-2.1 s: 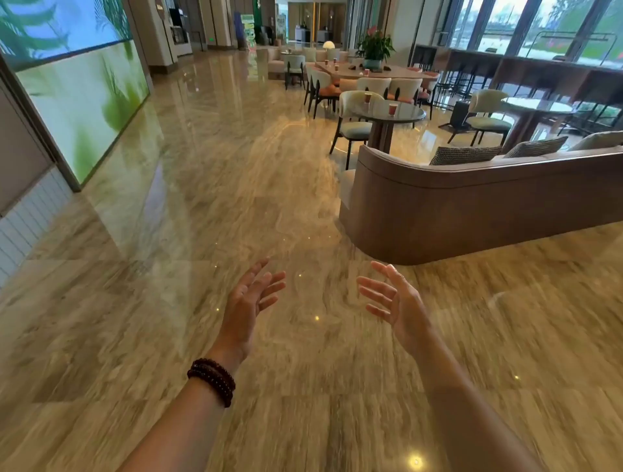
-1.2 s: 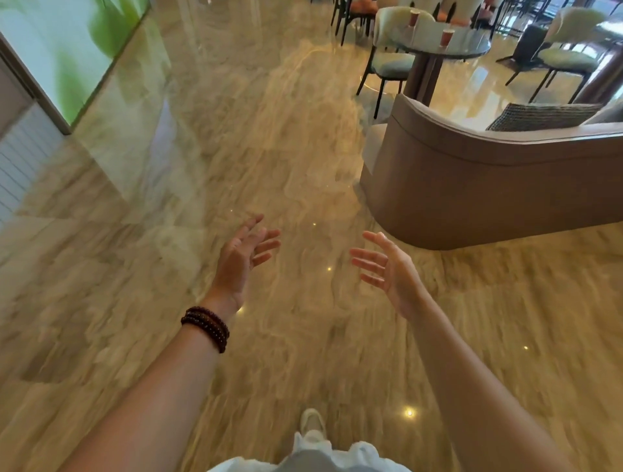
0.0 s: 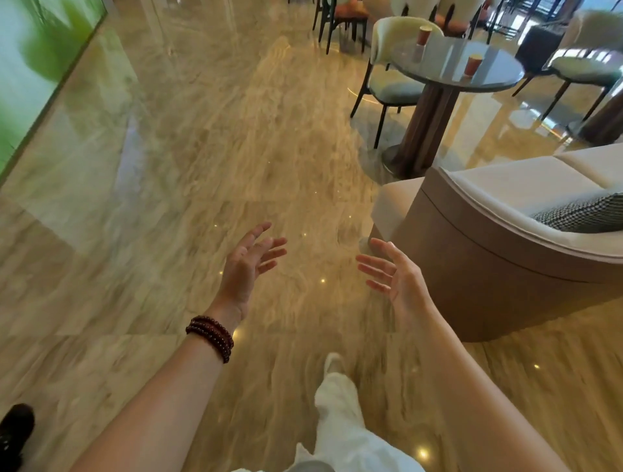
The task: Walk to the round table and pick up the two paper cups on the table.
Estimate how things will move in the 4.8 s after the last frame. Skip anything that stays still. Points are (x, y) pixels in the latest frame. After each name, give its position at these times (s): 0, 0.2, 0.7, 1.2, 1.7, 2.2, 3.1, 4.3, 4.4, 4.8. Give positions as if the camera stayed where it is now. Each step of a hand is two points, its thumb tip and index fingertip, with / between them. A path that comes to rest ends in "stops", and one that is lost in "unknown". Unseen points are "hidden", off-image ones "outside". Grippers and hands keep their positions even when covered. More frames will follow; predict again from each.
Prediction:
red paper cup: (472, 65) (472, 65) (472, 65) (472, 65) (472, 65) (472, 65) (472, 65) (472, 49) (470, 44) (459, 40)
left hand: (270, 237)/(274, 222) (285, 186)/(287, 178) (299, 98)/(302, 94) (295, 51)/(297, 50) (316, 33)/(318, 33) (352, 8)/(353, 9) outside (430, 22)/(433, 19) (426, 24)/(428, 19) (426, 40)/(418, 32)
right hand: (386, 243)/(366, 242) (381, 195)/(366, 196) (373, 113)/(362, 117) (350, 72)/(342, 77) (366, 50)/(359, 55) (397, 26)/(392, 26) (434, 17)/(436, 19) (464, 45)/(485, 42) (461, 42)/(482, 37) (450, 40)/(471, 32)

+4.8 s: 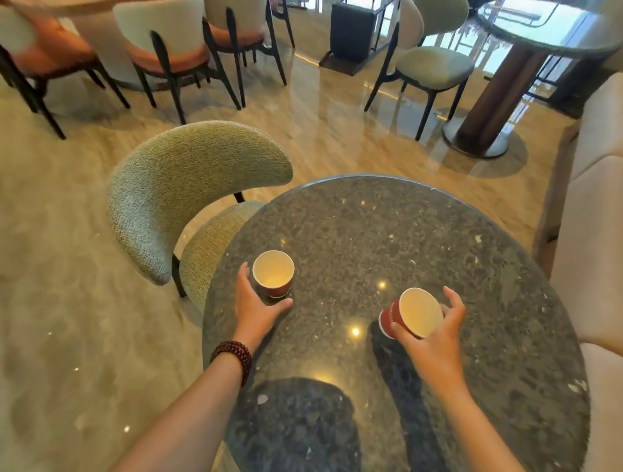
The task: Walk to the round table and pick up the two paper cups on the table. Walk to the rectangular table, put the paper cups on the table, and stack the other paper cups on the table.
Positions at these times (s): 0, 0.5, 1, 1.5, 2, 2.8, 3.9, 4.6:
red paper cup: (412, 313) (381, 302) (209, 265) outside outside outside outside outside
red paper cup: (274, 273) (270, 267) (154, 296) outside outside outside outside outside
left hand: (294, 301)/(249, 263) (288, 283)/(258, 258) (174, 315)/(135, 279) outside outside outside outside outside
right hand: (386, 326)/(437, 286) (358, 317)/(401, 271) (176, 290)/(232, 219) outside outside outside outside outside

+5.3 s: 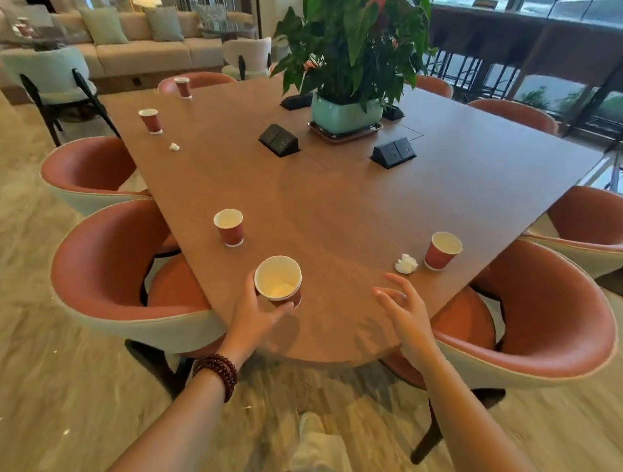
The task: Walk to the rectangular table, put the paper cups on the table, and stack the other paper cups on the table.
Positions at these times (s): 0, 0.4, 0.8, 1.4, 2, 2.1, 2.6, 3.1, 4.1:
red paper cup: (278, 277) (306, 237) (321, 240) (325, 242) (325, 242) (325, 242) (325, 242) hidden hidden
red paper cup: (284, 300) (306, 253) (319, 254) (322, 254) (322, 254) (322, 254) (322, 254) hidden hidden
red paper cup: (442, 251) (442, 251) (441, 247) (445, 247) (345, 208) (341, 211) (333, 220) (329, 240) (328, 242)
left hand: (295, 304)/(269, 270) (319, 254)/(301, 226) (328, 257)/(319, 229) (326, 259)/(304, 226) (258, 238)/(247, 226) (251, 240)/(241, 228) (231, 243)/(222, 235) (228, 238)/(217, 229) (247, 225)/(229, 215)
right hand: (374, 290)/(381, 274) (375, 238)/(382, 224) (415, 237)/(449, 226) (429, 232)/(462, 228) (334, 200)/(359, 182) (329, 204)/(353, 186) (318, 216)/(341, 194) (314, 238)/(339, 217) (344, 225)/(358, 214)

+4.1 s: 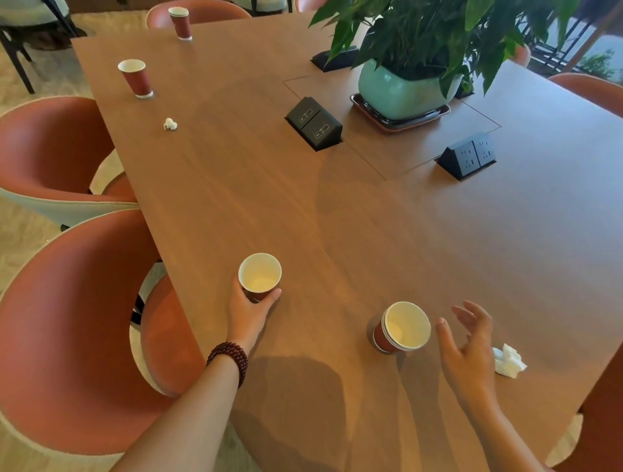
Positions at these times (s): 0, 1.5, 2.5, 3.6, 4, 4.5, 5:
red paper cup: (260, 276) (416, 306) (406, 327) (406, 327) (406, 327) (401, 315) (296, 342)
crumpled white tissue: (508, 361) (508, 361) (501, 365) (414, 317) (406, 331) (399, 320) (294, 355)
left hand: (280, 290)/(253, 268) (432, 332)/(405, 285) (417, 370)/(362, 307) (398, 360)/(347, 307) (388, 356)/(346, 310) (358, 351)/(334, 310) (267, 400)/(230, 357)
right hand: (438, 320)/(461, 304) (530, 361)/(554, 343) (501, 369)/(498, 349) (411, 325)/(422, 300) (389, 354)/(426, 297) (382, 337)/(413, 287) (280, 391)/(308, 296)

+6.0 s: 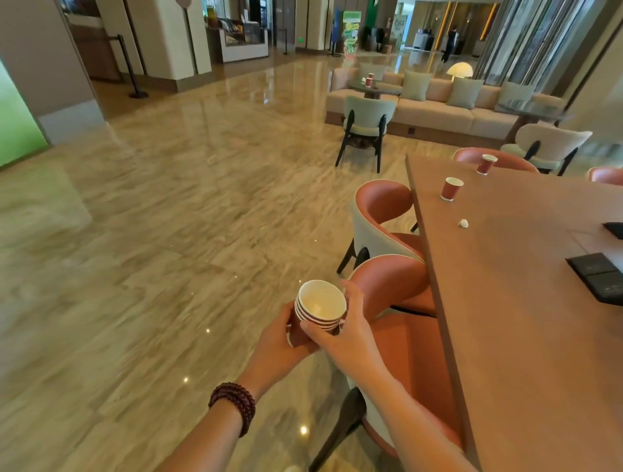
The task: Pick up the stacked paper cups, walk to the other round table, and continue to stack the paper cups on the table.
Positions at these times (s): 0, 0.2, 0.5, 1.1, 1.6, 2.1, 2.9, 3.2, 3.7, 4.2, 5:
red paper cup: (321, 303) (299, 267) (285, 215) (290, 159) (297, 125) (331, 120) (377, 110) (391, 109) (422, 126) (447, 150) (454, 164)
crumpled white tissue: (316, 310) (299, 265) (282, 219) (289, 160) (296, 126) (330, 121) (375, 110) (389, 109) (420, 124) (445, 146) (453, 157)
left hand: (326, 341)/(311, 303) (306, 302)/(290, 271) (292, 242)/(276, 219) (292, 179)/(286, 162) (297, 140)/(296, 130) (329, 135)/(329, 123) (373, 124)/(377, 111) (386, 122)/(393, 110) (414, 135)/(425, 130) (438, 159)/(449, 151) (441, 167)/(459, 167)
right hand: (298, 325)/(334, 281) (292, 273)/(322, 247) (304, 222)/(320, 212) (310, 170)/(325, 169) (325, 145)/(338, 148) (355, 134)/(368, 137) (392, 131)/(404, 133) (399, 131)/(410, 134) (424, 145)/(435, 147) (446, 171)/(460, 173) (447, 182)/(456, 188)

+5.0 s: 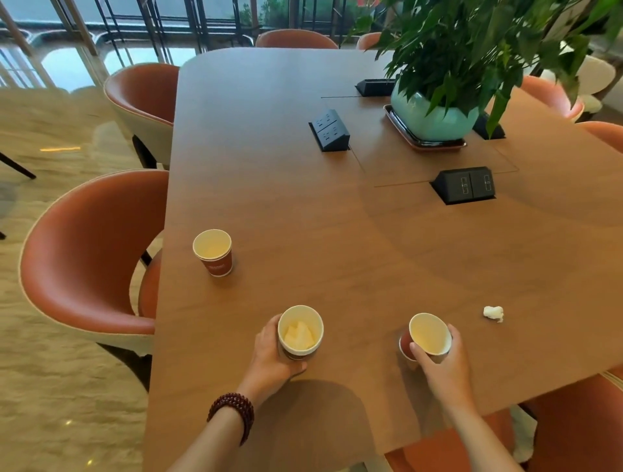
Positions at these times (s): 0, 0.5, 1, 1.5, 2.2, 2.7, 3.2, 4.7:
red paper cup: (300, 330) (290, 343) (290, 343) (290, 343) (290, 343) (290, 343) (290, 343) hidden
red paper cup: (425, 338) (370, 306) (312, 312) (303, 329) stops
red paper cup: (214, 252) (214, 252) (214, 252) (214, 252) (214, 252) (214, 249) (222, 247) (303, 316)
left hand: (307, 365)/(289, 315) (260, 330)/(261, 299) (236, 328)/(232, 302) (219, 336)/(215, 309) (215, 284)/(193, 265) (226, 263)/(202, 243) (234, 262)/(212, 239) (316, 346)/(301, 299)
right hand: (409, 344)/(443, 323) (356, 320)/(391, 286) (294, 329)/(328, 287) (286, 345)/(317, 307) (316, 295)/(340, 273) (333, 296)/(349, 280) (337, 295)/(351, 279) (477, 324)/(477, 307)

